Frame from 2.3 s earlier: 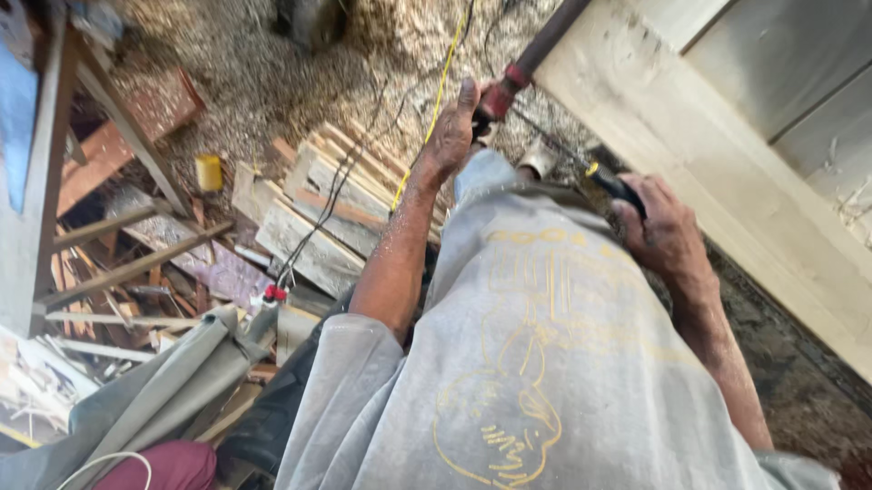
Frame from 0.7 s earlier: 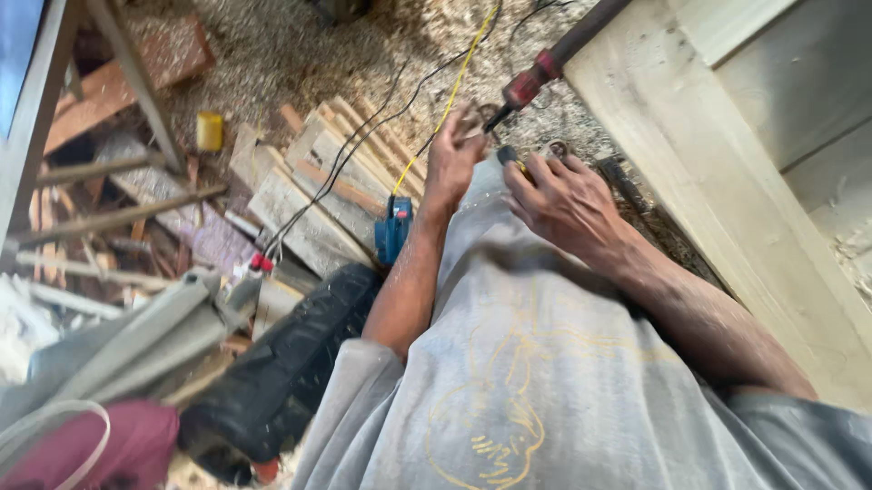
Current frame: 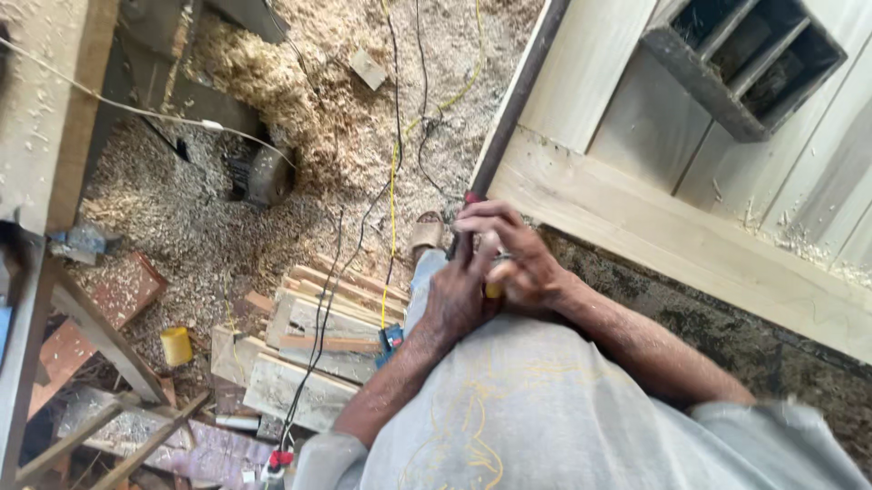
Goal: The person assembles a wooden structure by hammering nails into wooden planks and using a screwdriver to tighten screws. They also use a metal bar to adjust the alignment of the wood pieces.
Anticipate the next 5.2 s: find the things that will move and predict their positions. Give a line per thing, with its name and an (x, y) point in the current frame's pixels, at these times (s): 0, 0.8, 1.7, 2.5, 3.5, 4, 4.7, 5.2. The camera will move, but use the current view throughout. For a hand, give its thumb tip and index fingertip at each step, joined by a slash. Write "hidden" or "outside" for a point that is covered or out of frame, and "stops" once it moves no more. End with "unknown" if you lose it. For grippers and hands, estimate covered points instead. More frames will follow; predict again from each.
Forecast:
black and yellow screwdriver: (490, 283) hidden (423, 241) (482, 267) (476, 273) (434, 251) (503, 270) (487, 258)
pipe clamp with red screw head: (488, 166) (508, 164) (484, 170) (479, 197) (485, 185) (493, 164) (520, 150) (533, 92)
wooden three-compartment nail box: (744, 52) (744, 52) (744, 52) (744, 52) (744, 52) (744, 52) (744, 52) (769, 10)
left hand: (499, 274)/(491, 231) (531, 249)/(513, 225) (377, 194)/(398, 201) (521, 281)/(516, 297) (482, 287)/(503, 291) (395, 228)/(398, 227) (441, 254)/(487, 232) (458, 233)/(464, 226)
right hand: (496, 271)/(469, 228) (440, 231)/(441, 238) (448, 221)/(448, 229) (456, 219)/(451, 227) (459, 216)/(455, 224) (453, 215)/(450, 226) (481, 228)/(477, 229) (678, 60)/(720, 34)

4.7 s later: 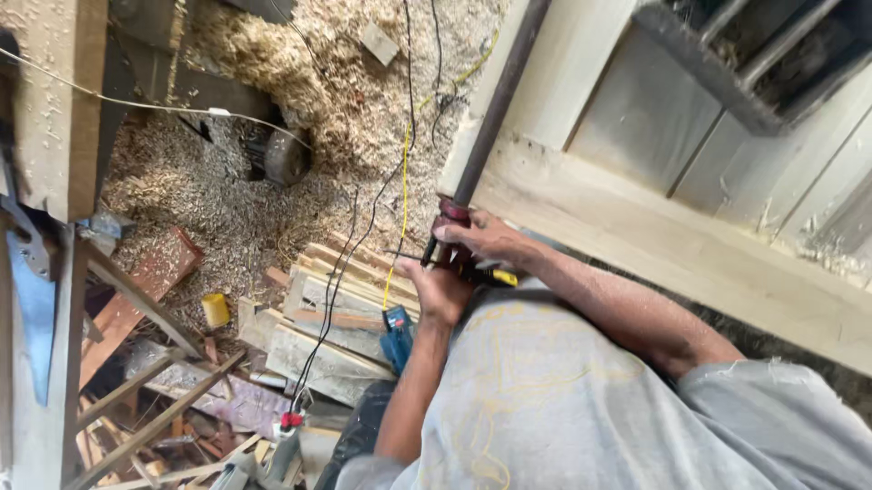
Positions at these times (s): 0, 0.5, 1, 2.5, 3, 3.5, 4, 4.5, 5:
black and yellow screwdriver: (470, 271) (455, 258) (450, 261) (469, 278) (482, 272) (494, 267) (520, 283) (602, 305) (676, 272)
pipe clamp with red screw head: (484, 147) (502, 81) (500, 78) (559, 51) (517, 101) (499, 160) stops
wooden three-compartment nail box: (763, 41) outside (734, 39) (632, 109) stops
claw hammer with dark handle: hidden hidden hidden hidden hidden (821, 223) (817, 248) (820, 239) outside
left hand: (405, 252)/(458, 229) (423, 231)/(435, 223) (420, 225)/(433, 229) (429, 237)/(452, 232) (428, 247)/(446, 235) (499, 261)/(512, 259) (532, 276)/(546, 269) (610, 283)/(608, 273) (686, 286)/(668, 258)
right hand: (441, 229)/(443, 228) (660, 46)/(716, 12) (680, 37)/(703, 37) unknown

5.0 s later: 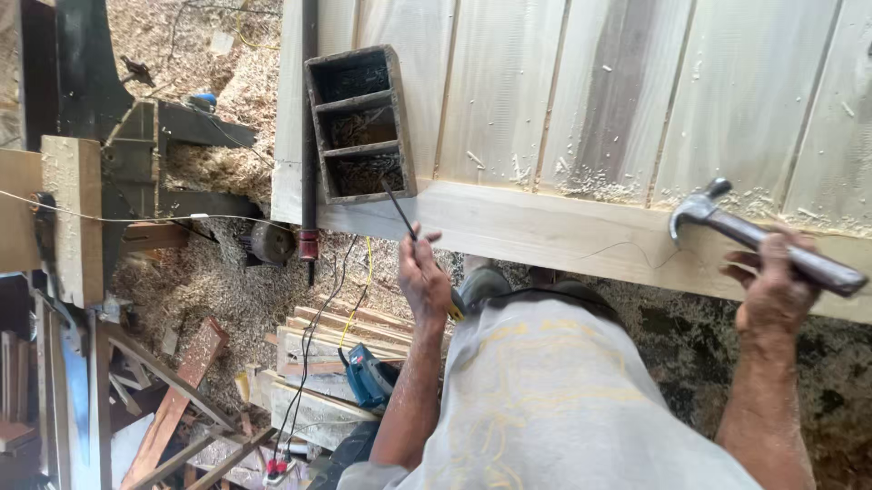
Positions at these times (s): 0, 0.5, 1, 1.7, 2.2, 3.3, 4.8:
black and yellow screwdriver: (416, 240) (319, 219) (367, 131) hidden hidden hidden hidden
claw hammer with dark handle: (756, 238) (674, 186) (711, 217) hidden hidden outside outside
left hand: (418, 247)/(414, 230) (337, 187)/(292, 175) (379, 156)/(365, 155) (512, 358)/(509, 354) (629, 448)/(634, 441) (650, 425)/(641, 418) outside
right hand: (776, 242)/(779, 237) (661, 242)/(690, 227) (699, 239)/(719, 246) (715, 191)/(727, 191) (720, 213)/(723, 217) outside outside

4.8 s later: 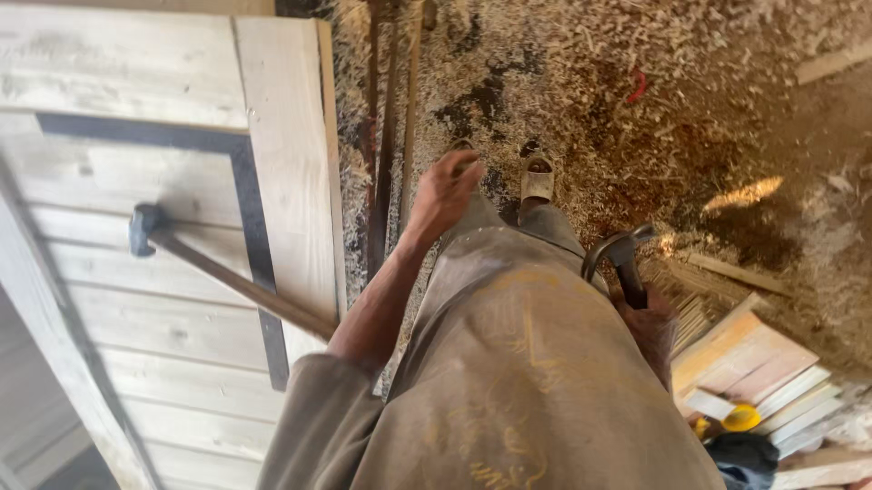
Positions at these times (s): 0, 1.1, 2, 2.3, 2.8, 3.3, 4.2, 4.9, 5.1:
claw hammer with dark handle: (627, 269) outside outside outside outside outside hidden outside outside
left hand: (479, 172)/(476, 163) outside outside outside outside outside unknown
right hand: (620, 291)/(636, 299) outside outside outside outside outside outside outside outside

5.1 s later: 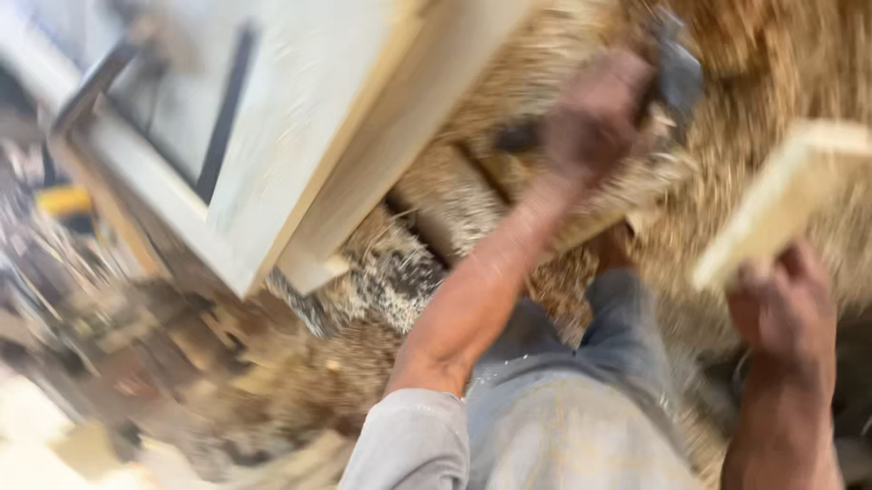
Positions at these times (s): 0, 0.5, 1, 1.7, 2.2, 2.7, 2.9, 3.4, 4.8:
claw hammer with dark handle: (627, 98) (338, 407) (211, 472) (219, 271) (172, 258) (172, 258) (172, 258) (172, 258) (268, 259)
short pale wood block: (777, 197) (377, 399) (247, 470) (110, 319) (76, 129) (80, 80) (37, 112) (5, 139) (90, 157)
sledgehammer with long wooden handle: (98, 79) hidden hidden hidden (67, 96) (87, 75) (54, 103) (29, 124) (95, 133)
dark steel carpenter's square: (207, 188) (207, 188) (207, 188) (207, 188) (192, 192) (204, 196) (195, 208) (182, 284) (236, 311)
left hand: (619, 111)/(602, 92) (339, 435)/(318, 379) (204, 489)/(215, 449) (103, 322)/(97, 299) (61, 134)/(25, 106) (35, 86)/(30, 66) (20, 121)/(13, 101) (7, 144)/outside (87, 163)/(46, 130)
right hand: (747, 258)/(741, 225) (389, 440)/(391, 415) (261, 448)/(287, 453) (201, 306)/(219, 308) (105, 203)/(109, 181) (113, 169)/(134, 152) (106, 177)/(129, 153) (104, 259)/(128, 248) (207, 263)/(251, 275)

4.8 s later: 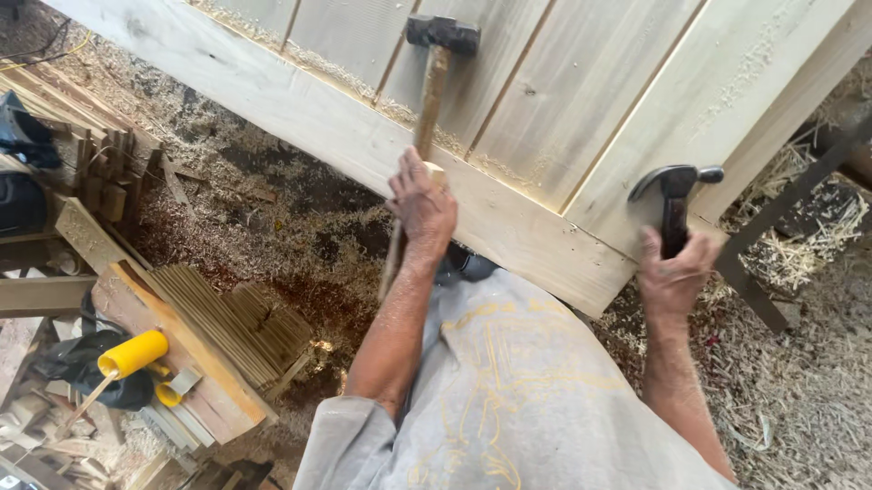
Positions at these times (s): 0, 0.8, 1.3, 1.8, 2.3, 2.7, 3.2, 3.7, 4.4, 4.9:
claw hammer with dark handle: (674, 218) (454, 196) (445, 192) (476, 259) (549, 239) (553, 213) (550, 212) (352, 156) outside outside
short pale wood block: (432, 174) (301, 225) (276, 239) (363, 141) (499, 134) (497, 136) (456, 83) (264, 136) (278, 6) (272, 9)
sledgehammer with long wooden handle: (421, 152) (403, 121) stops
left hand: (445, 175)/(405, 145) (297, 199)/(313, 201) (273, 237)/(283, 218) (372, 139)/(346, 62) (514, 99)/(529, 99) (525, 106)/(526, 109) (455, 78)/(445, 47) (242, 155)/(245, 148) (278, 33)/(270, 35) (273, 21)/(267, 30)
right hand: (653, 225)/(692, 229) (400, 215)/(435, 219) (397, 221)/(406, 222) (452, 280)/(462, 284) (521, 246)/(519, 242) (529, 208)/(513, 209) (523, 204)/(511, 218) (307, 168)/(318, 180) outside outside

